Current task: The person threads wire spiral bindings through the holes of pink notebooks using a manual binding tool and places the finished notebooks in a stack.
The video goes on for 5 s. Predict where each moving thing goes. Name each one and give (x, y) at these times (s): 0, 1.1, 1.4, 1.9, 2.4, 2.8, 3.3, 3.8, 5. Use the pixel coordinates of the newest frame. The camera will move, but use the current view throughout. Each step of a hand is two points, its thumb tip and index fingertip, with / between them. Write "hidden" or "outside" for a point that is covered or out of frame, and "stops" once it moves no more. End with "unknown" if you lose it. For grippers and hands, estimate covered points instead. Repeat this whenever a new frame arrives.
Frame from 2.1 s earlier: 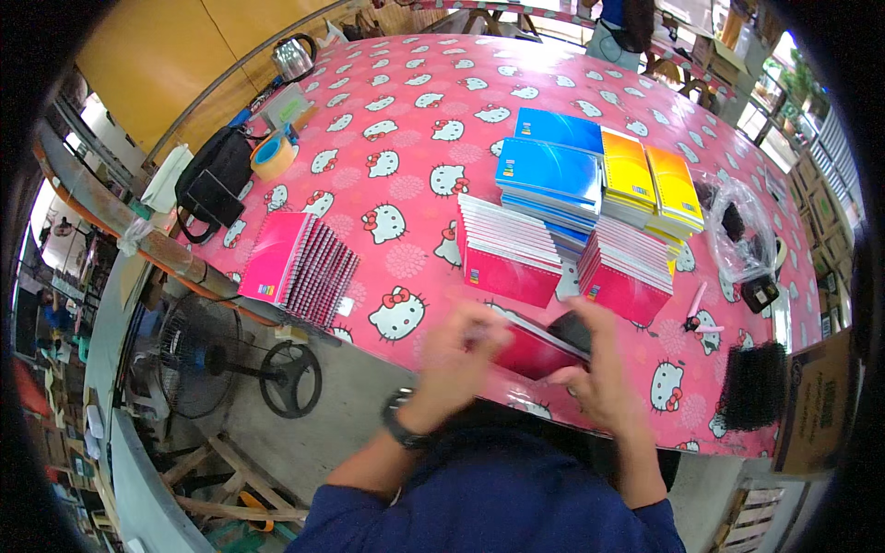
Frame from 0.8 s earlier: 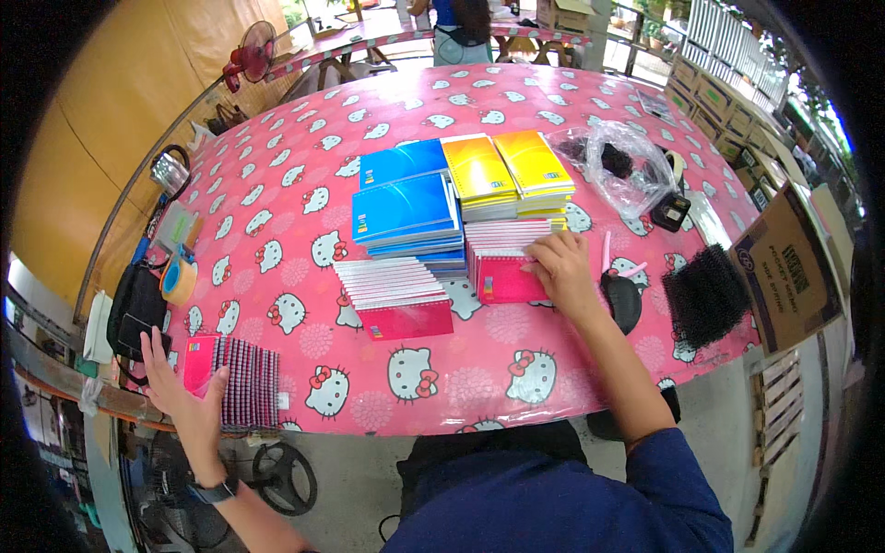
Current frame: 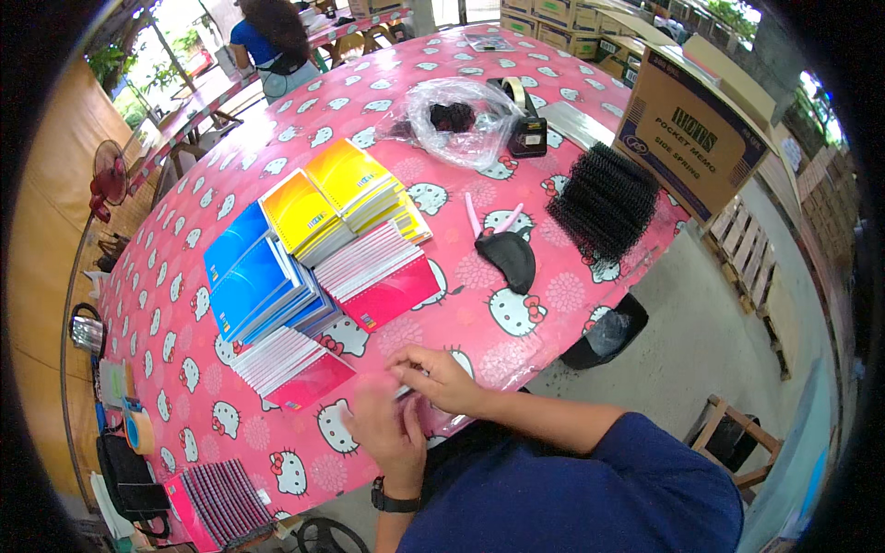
pink notebook: (402, 393) (392, 400) (391, 401) (385, 405) (375, 403) (385, 412) stops
black rubber binding pad: (510, 259) (510, 259) (510, 259) (510, 259) (491, 284) (469, 341) (447, 376) (437, 385) (423, 349)
black wire spiral coil: hidden (456, 351) (441, 369) (438, 385) (472, 383) (467, 377) (470, 399) (463, 405) (458, 378)
left hand: (390, 405)/(363, 389) (409, 399)/(401, 389) (412, 399)/(404, 389) (427, 397)/(415, 383) (431, 397)/(424, 383) (423, 407)/(411, 397) (426, 413)/(414, 403) (430, 408)/(391, 378) (392, 399)/(363, 394)
right hand: (395, 373)/(389, 369) (460, 366)/(445, 354) (446, 384)/(433, 375) (432, 383)/(415, 364) (517, 322)/(477, 257) (494, 345)/(462, 336) (463, 379)/(440, 378) (458, 374)/(429, 385) (445, 382)/(420, 323)

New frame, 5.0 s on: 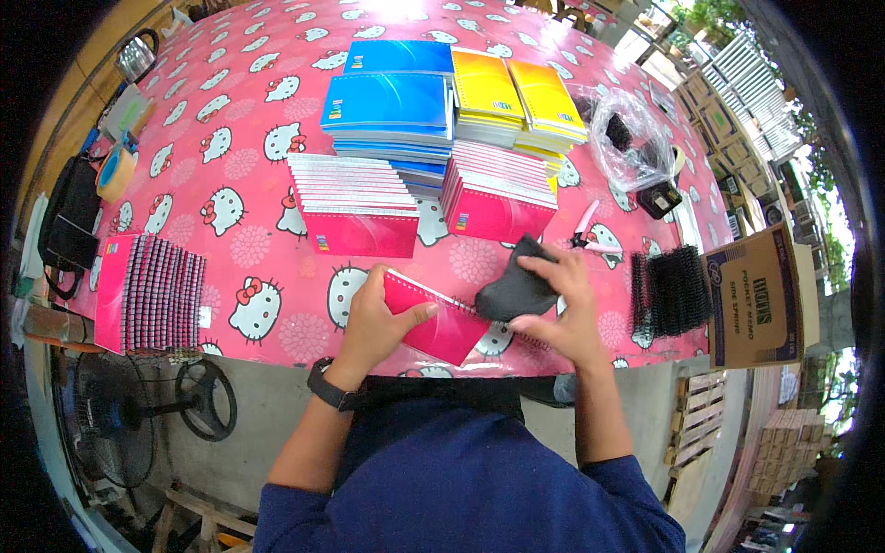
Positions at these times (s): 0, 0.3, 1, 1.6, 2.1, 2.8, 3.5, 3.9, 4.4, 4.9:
pink notebook: (433, 318) (428, 311) (421, 321) (413, 329) (415, 327) (424, 314) stops
black rubber binding pad: (517, 286) (496, 310) (500, 329) (469, 324) (486, 282) (498, 268) stops
black wire spiral coil: (507, 332) (501, 343) (497, 366) (472, 359) (475, 350) (481, 322) (484, 326) (485, 327) (490, 332) (490, 335)
left hand: (433, 307)/(404, 283) (431, 301)/(402, 277) (425, 332)/(390, 278) (423, 343)/(385, 297) (428, 337)/(390, 297) (429, 318)/(394, 302) (429, 320)/(398, 303) (427, 317)/(394, 306) (432, 327)/(397, 307) (431, 326)/(398, 307)
right hand: (507, 328)/(527, 263) (480, 354)/(504, 288) (535, 336)/(484, 316) (487, 330)/(467, 308) (488, 310)/(501, 263) (458, 327)/(459, 310) (455, 330)/(464, 315) (448, 333)/(450, 314) (458, 339)/(447, 306) (450, 338)/(436, 307)

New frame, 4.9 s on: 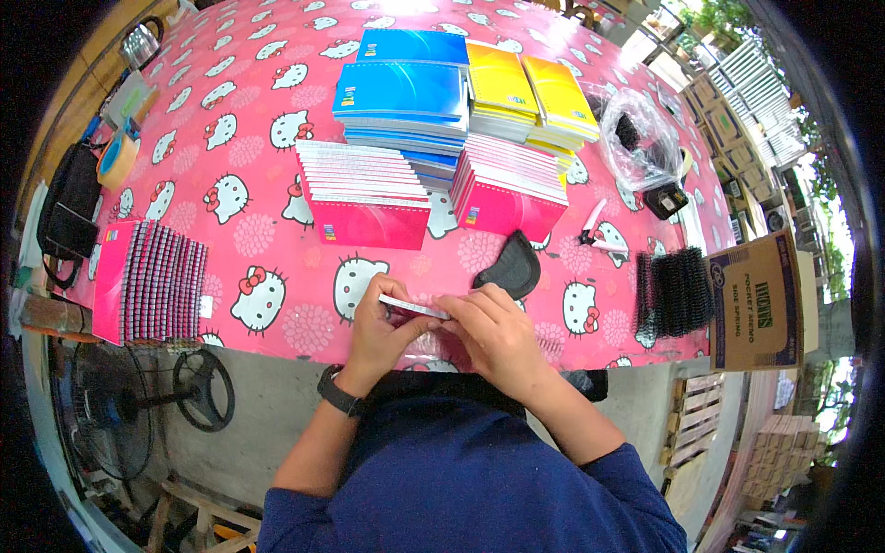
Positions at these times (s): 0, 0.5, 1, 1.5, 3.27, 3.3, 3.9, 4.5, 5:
pink notebook: (430, 312) (429, 314) (428, 311) (431, 317) (447, 319) (447, 319) (443, 324) (442, 320) (436, 327)
black wire spiral coil: (498, 330) (494, 326) (495, 322) (492, 334) (498, 310) (498, 309) (491, 322) (481, 321) (481, 346)
left hand: (436, 320)/(403, 300) (437, 320)/(401, 299) (439, 320)/(405, 300) (436, 324)/(403, 301) (438, 307)/(421, 298) (438, 307)/(422, 297) (434, 308)/(417, 299) (430, 312)/(414, 300) (439, 334)/(418, 311)
right hand: (456, 332)/(443, 301) (452, 320)/(456, 299) (447, 324)/(449, 306) (464, 321)/(458, 294) (478, 309)/(470, 290) (478, 307)/(471, 288) (462, 332)/(462, 305) (456, 325)/(454, 296) (463, 340)/(448, 309)

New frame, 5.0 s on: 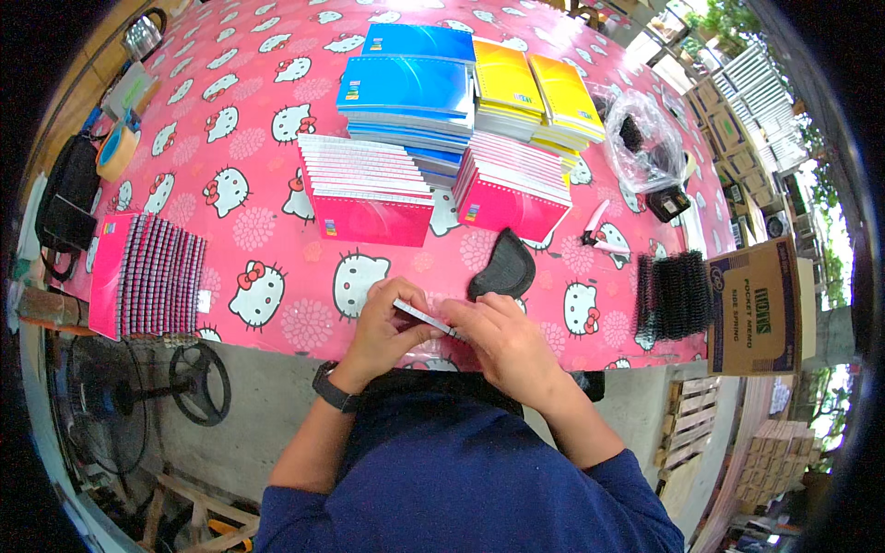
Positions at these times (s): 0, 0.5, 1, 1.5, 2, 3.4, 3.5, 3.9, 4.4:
pink notebook: (437, 325) (440, 331) (436, 332) (438, 331) (471, 321) (424, 312) (424, 315) (425, 324) (432, 327)
black rubber binding pad: (506, 268) (495, 272) (486, 318) (472, 314) (495, 279) (496, 292) (517, 274) (510, 287) (502, 287)
black wire spiral coil: (483, 346) (486, 353) (483, 354) (483, 352) (508, 318) (471, 318) (474, 324) stops
left hand: (439, 332)/(418, 309) (437, 340)/(419, 315) (429, 337)/(414, 313) (426, 334)/(415, 308) (472, 314)/(462, 297) (389, 302)/(389, 287) (396, 309)/(392, 289) (413, 331)/(404, 308) (416, 330)/(407, 304)
right hand: (464, 339)/(450, 307) (492, 306)/(502, 252) (512, 340)/(477, 317) (489, 333)/(464, 305) (487, 329)/(497, 305) (503, 334)/(511, 290) (514, 313)/(537, 274) (544, 338)/(538, 302) (511, 336)/(510, 284)

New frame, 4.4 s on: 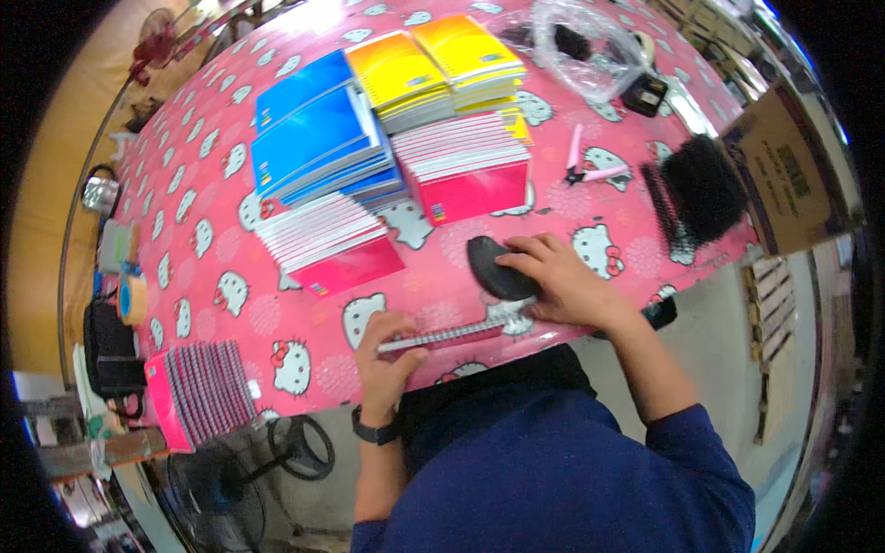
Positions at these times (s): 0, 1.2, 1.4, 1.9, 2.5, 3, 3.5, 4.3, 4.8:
pink notebook: (442, 339) (447, 351) (435, 347) (464, 346) (443, 337) (454, 345) (452, 339) (450, 356) (464, 366)
black rubber binding pad: (499, 268) (463, 334) (455, 346) (444, 321) (486, 256) stops
black wire spiral coil: (484, 325) (474, 367) (470, 368) (465, 345) (454, 311) (466, 323) (486, 317) (459, 343) (464, 349)
left hand: (428, 348)/(411, 327) (429, 346)/(424, 333) (431, 345)/(427, 332) (431, 342)/(411, 330) (426, 326)/(421, 309) (434, 327)/(429, 315) (434, 334)/(426, 319) (441, 346)/(430, 329) (459, 355)/(454, 332)
right hand: (530, 311)/(505, 262) (504, 365)/(461, 335) (495, 374)/(449, 344) (498, 341)/(445, 326) (452, 325)/(443, 299) (454, 333)/(449, 317) (453, 335)/(437, 310) (463, 372)/(450, 323) (454, 407)/(443, 310)

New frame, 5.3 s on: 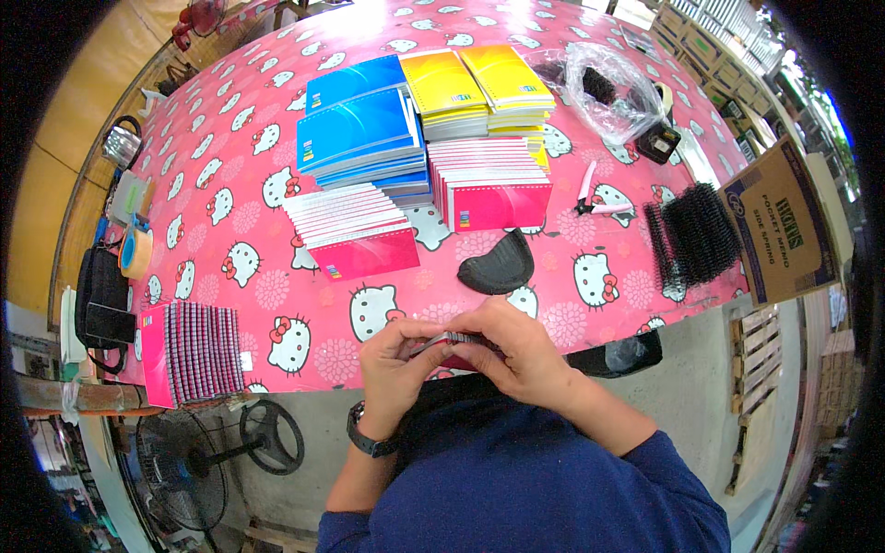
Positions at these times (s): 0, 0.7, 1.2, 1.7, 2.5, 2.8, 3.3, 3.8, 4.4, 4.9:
pink notebook: (454, 354) (362, 412) (125, 410) (162, 352) (151, 349) stops
black rubber binding pad: (499, 265) (499, 265) (499, 265) (499, 265) (495, 261) (546, 237) (581, 231) stops
black wire spiral coil: (460, 339) (362, 395) (108, 379) (185, 339) (164, 357) (164, 357) (164, 357) (164, 357) hidden hidden
pink notebook: (501, 207) (501, 207) (501, 207) (501, 207) (501, 207) (506, 205) (504, 260) (464, 315) (467, 321) (457, 320)
left hand: (446, 347)/(437, 327) (379, 391)/(337, 360) (127, 408)/(97, 405) (144, 377)/(149, 355) (397, 261)/(398, 247) (502, 196)/(509, 179) (493, 254)/(502, 237) (450, 324)/(430, 300) (447, 328)/(472, 307) (451, 332)/(473, 317)
right hand: (454, 356)/(454, 327) (373, 395)/(368, 380) (112, 324)/(93, 292) (162, 278)/(169, 286) (494, 301)/(495, 276) (552, 277)/(562, 260) (553, 284)/(575, 248) (497, 304)/(496, 304) (631, 228)/(640, 225) (657, 228)/(662, 228)

